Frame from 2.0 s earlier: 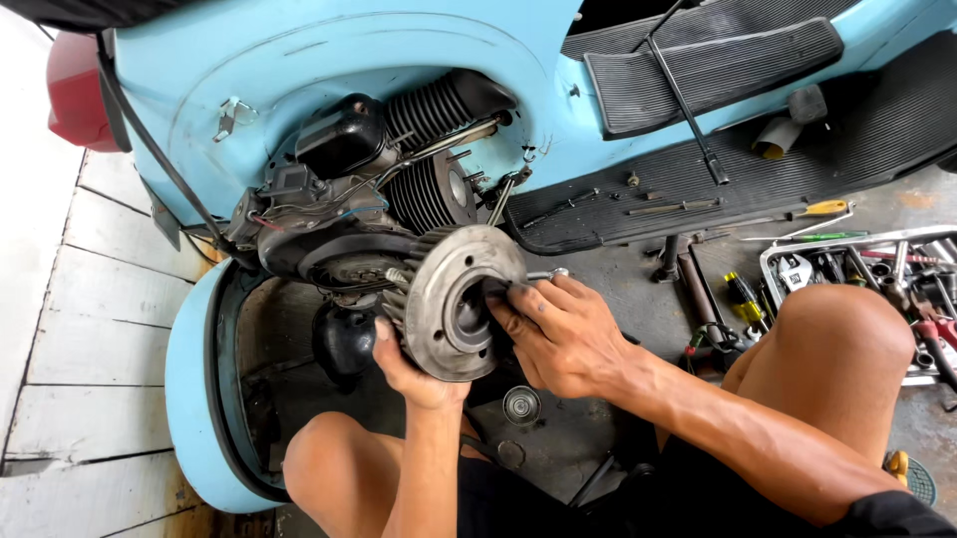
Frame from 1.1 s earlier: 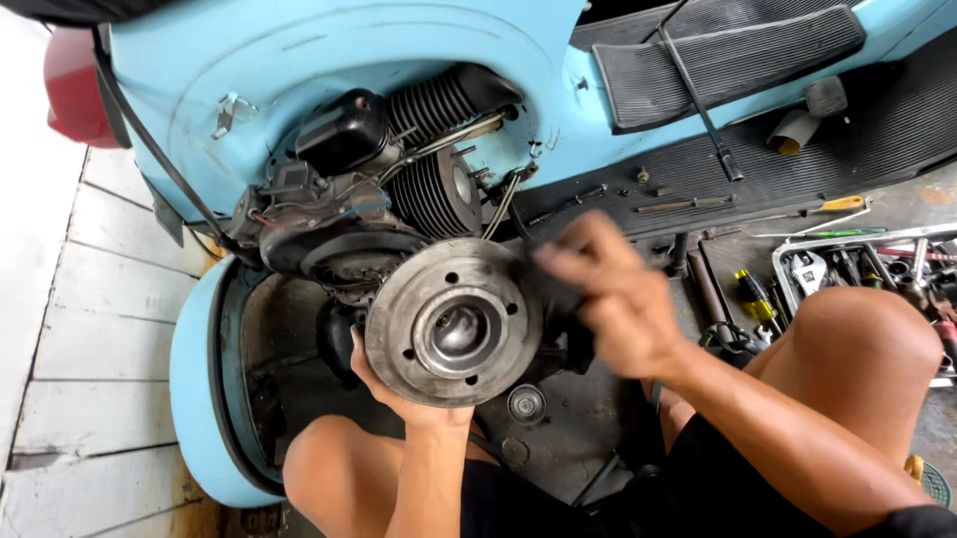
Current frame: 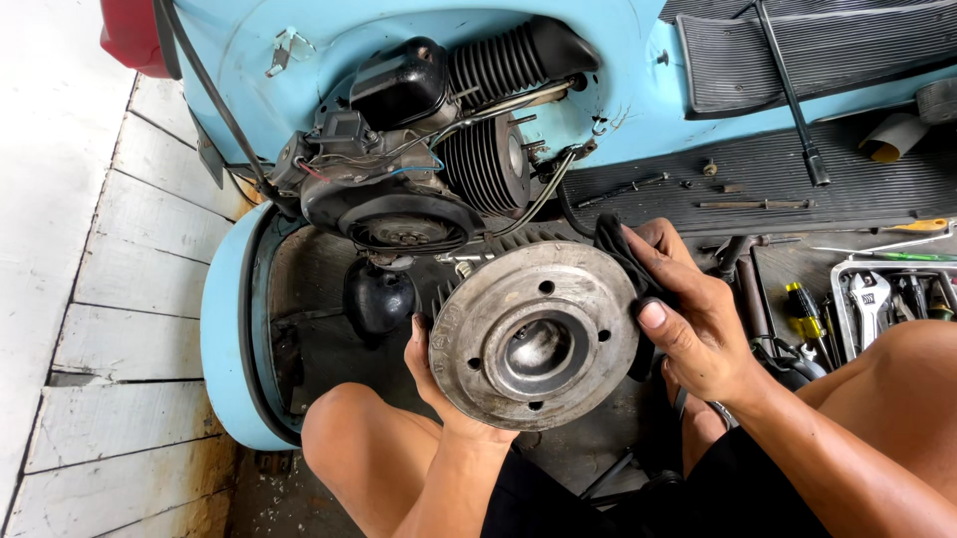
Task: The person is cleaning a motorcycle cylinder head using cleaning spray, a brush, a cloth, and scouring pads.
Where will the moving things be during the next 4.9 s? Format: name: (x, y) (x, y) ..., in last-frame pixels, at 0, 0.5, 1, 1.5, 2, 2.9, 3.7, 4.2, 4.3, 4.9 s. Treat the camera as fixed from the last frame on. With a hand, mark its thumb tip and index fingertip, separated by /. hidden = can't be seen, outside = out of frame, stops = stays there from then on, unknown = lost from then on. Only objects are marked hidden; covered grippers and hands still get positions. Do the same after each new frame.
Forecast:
round finned metal cylinder head: (534, 332) (538, 331) (538, 330) (533, 327) (506, 312) (456, 275) (485, 271) (490, 288) stops
black cloth: (631, 276) (636, 275) (613, 280) (651, 283) (671, 296) (558, 323) (584, 339) stops
yellow and dark gray scouring pad: hidden hidden hidden hidden hidden hidden hidden (629, 294) (623, 294) (608, 273)
left hand: (407, 321)/(455, 280) (413, 317)/(468, 278) (417, 316)/(474, 278) (415, 309)/(479, 268) (407, 301)/(453, 264) (406, 263)/(448, 240) (423, 247)/(456, 231) (413, 271)/(455, 251) (409, 275)/(454, 253) (406, 284)/(457, 252)
right hand: (649, 305)/(619, 225) (649, 309)/(614, 231) (652, 309)/(611, 234) (645, 307)/(608, 233) (619, 291)/(595, 238) (599, 334)/(601, 332) (652, 271)/(657, 279) (644, 294)/(624, 254) (638, 294)/(622, 256) (603, 289)/(620, 273)

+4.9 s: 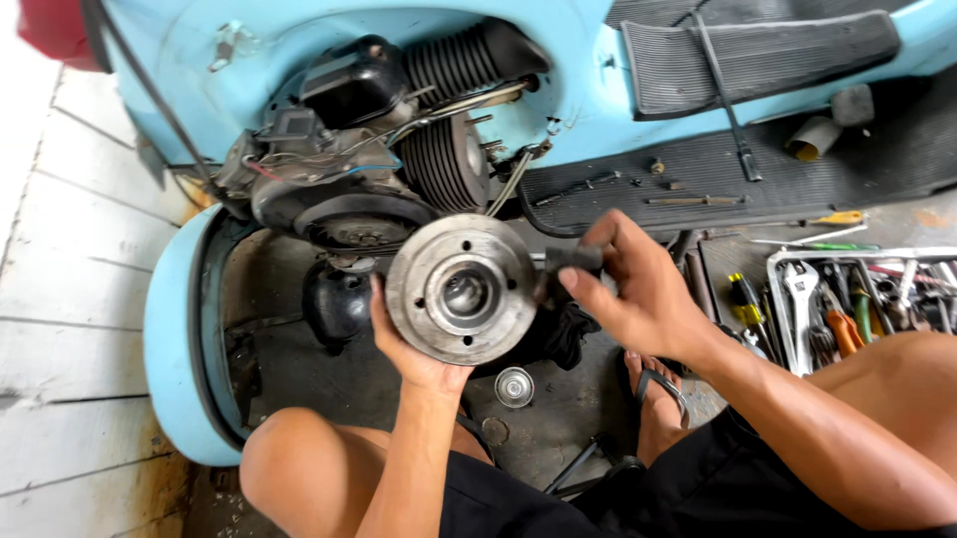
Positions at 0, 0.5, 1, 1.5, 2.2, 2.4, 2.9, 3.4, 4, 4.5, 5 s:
round finned metal cylinder head: (462, 288) (473, 299) (470, 297) (459, 293) (447, 292) (448, 297) stops
yellow and dark gray scouring pad: (571, 263) (520, 305) (535, 245) (556, 237) (528, 302) (522, 315) (533, 273) (493, 291) (489, 275) (500, 294) (493, 268)
left hand: (374, 282)/(424, 248) (382, 288)/(434, 250) (385, 289)/(430, 249) (368, 286)/(411, 248) (352, 285)/(393, 250) (352, 286)/(394, 254) (348, 294)/(388, 255) (356, 309)/(375, 262) (342, 324)/(384, 260) (341, 326)/(380, 262) (352, 323)/(395, 262)
right hand: (567, 278)/(582, 263) (510, 300)/(523, 319) (546, 260)/(519, 242) (555, 245)/(554, 240) (520, 329)/(490, 322) (502, 335)/(475, 332) (515, 331)/(501, 324) (502, 327)/(490, 303) (489, 327)/(474, 274) (500, 346)/(488, 290) (491, 324)/(483, 266)

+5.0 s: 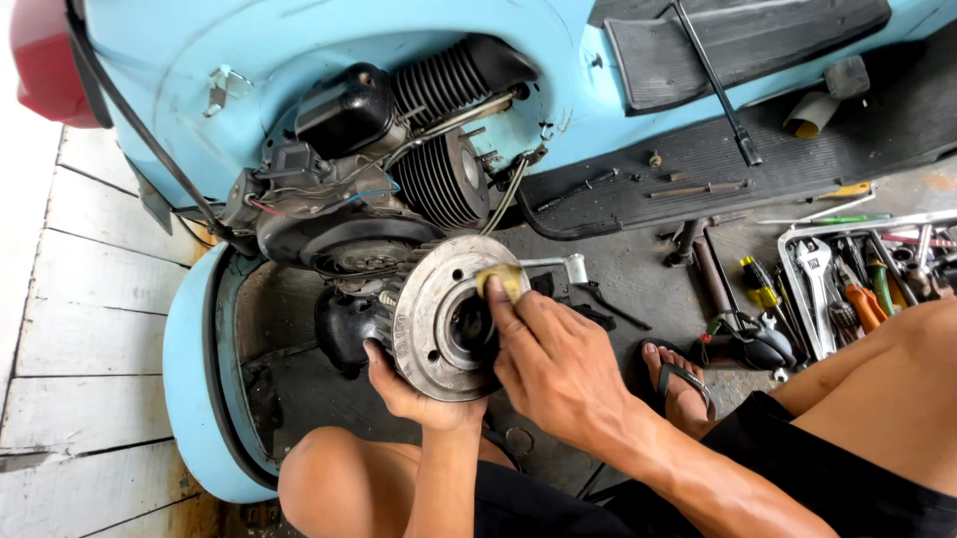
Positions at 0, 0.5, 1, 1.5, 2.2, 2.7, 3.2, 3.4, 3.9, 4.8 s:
yellow and dark gray scouring pad: (501, 281) (477, 285) (459, 298) (457, 290) (455, 286) (449, 320) (441, 337) (446, 323) (443, 332) (448, 305)
left hand: (366, 348)/(403, 282) (386, 332)/(422, 283) (371, 336)/(409, 289) (371, 341)/(424, 278) (371, 331)/(417, 278) (373, 330)/(422, 292) (371, 323)/(417, 296) (376, 327)/(441, 294) (374, 322)/(418, 285) (381, 321)/(438, 286)
right hand: (505, 337)/(491, 279) (477, 339)/(468, 291) (468, 354)/(448, 304) (479, 338)/(448, 296) (473, 337)/(448, 290) (468, 379)/(445, 345) (464, 390)/(436, 343) (467, 376)/(446, 350) (466, 385)/(440, 342) (480, 357)/(451, 326)

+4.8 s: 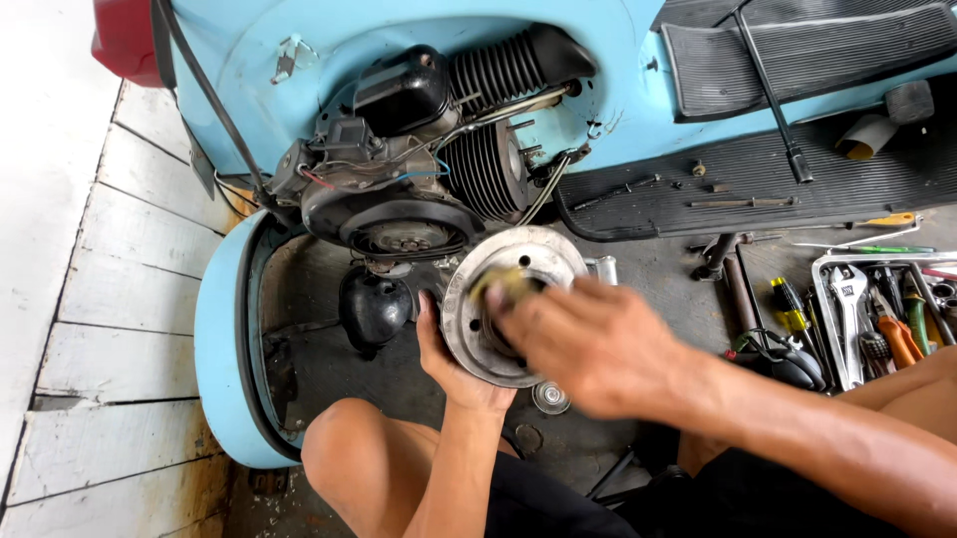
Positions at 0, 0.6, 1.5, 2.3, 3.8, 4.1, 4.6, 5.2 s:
yellow and dark gray scouring pad: (499, 285) (507, 274) (503, 307) (496, 291) (496, 293) (499, 288) (491, 284) (475, 311)
left hand: (421, 299)/(481, 270) (435, 302)/(475, 275) (433, 289)/(491, 271) (435, 292)/(497, 266) (433, 294)/(496, 266) (434, 292)/(491, 266) (430, 293)/(484, 262) (424, 322)/(460, 294)
right hand: (528, 339)/(499, 307) (530, 327)/(516, 313) (527, 357)/(511, 341) (528, 340)/(513, 330) (518, 329)/(504, 314) (524, 335)/(516, 325) (521, 337)/(509, 326) (495, 364)/(472, 319)

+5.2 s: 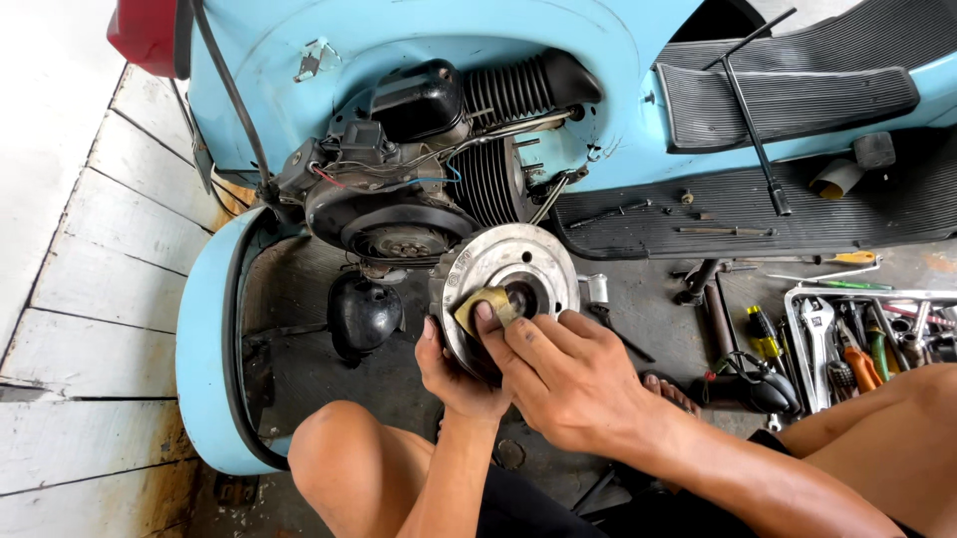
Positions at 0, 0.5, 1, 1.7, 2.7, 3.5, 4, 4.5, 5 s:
round finned metal cylinder head: (505, 303) (494, 298) (498, 296) (503, 299) (489, 299) (483, 300) (485, 299) (479, 301) (490, 296)
yellow and dark gray scouring pad: (486, 309) (496, 281) (494, 280) (488, 292) (492, 273) (480, 284) (491, 274) (507, 259) (519, 252)
left hand: (426, 323)/(463, 297) (412, 328)/(450, 269) (421, 328)/(462, 274) (424, 314)/(457, 264) (407, 336)/(456, 277) (426, 337)/(427, 265) (409, 352)/(466, 277) (415, 355)/(432, 281) (438, 348)/(439, 275)
right hand: (504, 361)/(483, 317) (511, 329)/(495, 313) (516, 330)/(496, 312) (509, 340)/(482, 323) (508, 321)/(490, 279) (492, 336)/(470, 306) (503, 325)/(485, 284) (514, 315)/(498, 288) (528, 303)/(508, 275)

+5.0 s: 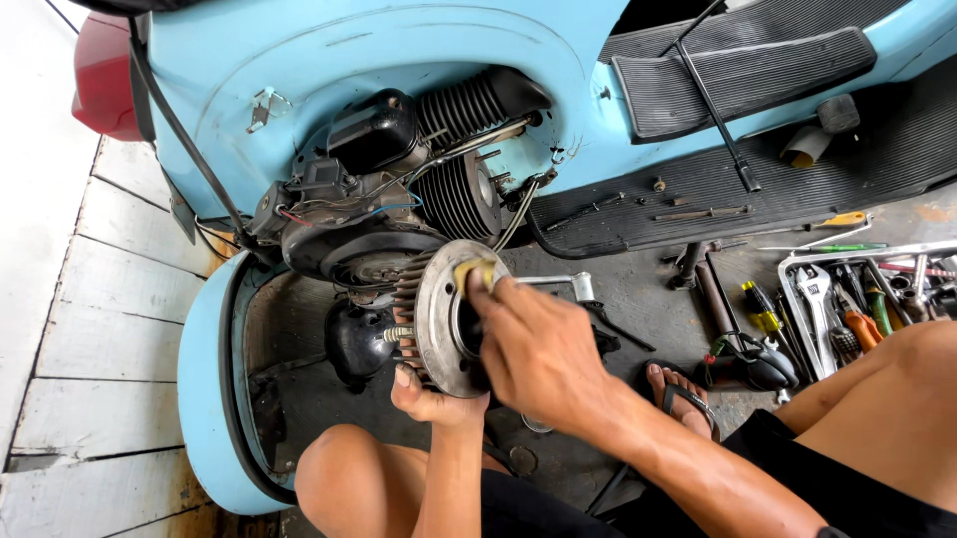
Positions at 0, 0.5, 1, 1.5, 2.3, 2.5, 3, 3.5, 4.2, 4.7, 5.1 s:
round finned metal cylinder head: (461, 318) (458, 320) (456, 321) (482, 309) (456, 303) (455, 301) (450, 306) (452, 306) (454, 304) (452, 304) (447, 311)
yellow and dark gray scouring pad: (476, 275) (485, 269) (477, 278) (544, 239) (485, 252) (454, 267) (445, 277) (439, 296) (443, 293) (443, 290) (485, 270)
left hand: (415, 377)/(409, 305) (414, 386)/(396, 310) (416, 383)/(404, 300) (429, 360)/(429, 287) (388, 342)/(414, 276) (398, 339)/(413, 286) (400, 342)/(403, 290) (401, 343)/(410, 289) (393, 328)/(420, 279) (382, 363)/(436, 290) (383, 362)/(429, 282)
right hand: (490, 324)/(469, 299) (499, 311)/(485, 290) (496, 325)/(475, 297) (551, 245)/(540, 220) (497, 293)/(479, 255) (473, 311)/(449, 279) (471, 325)/(447, 297) (465, 339)/(434, 314) (470, 334)/(434, 306) (456, 337)/(437, 288) (494, 327)/(479, 272)

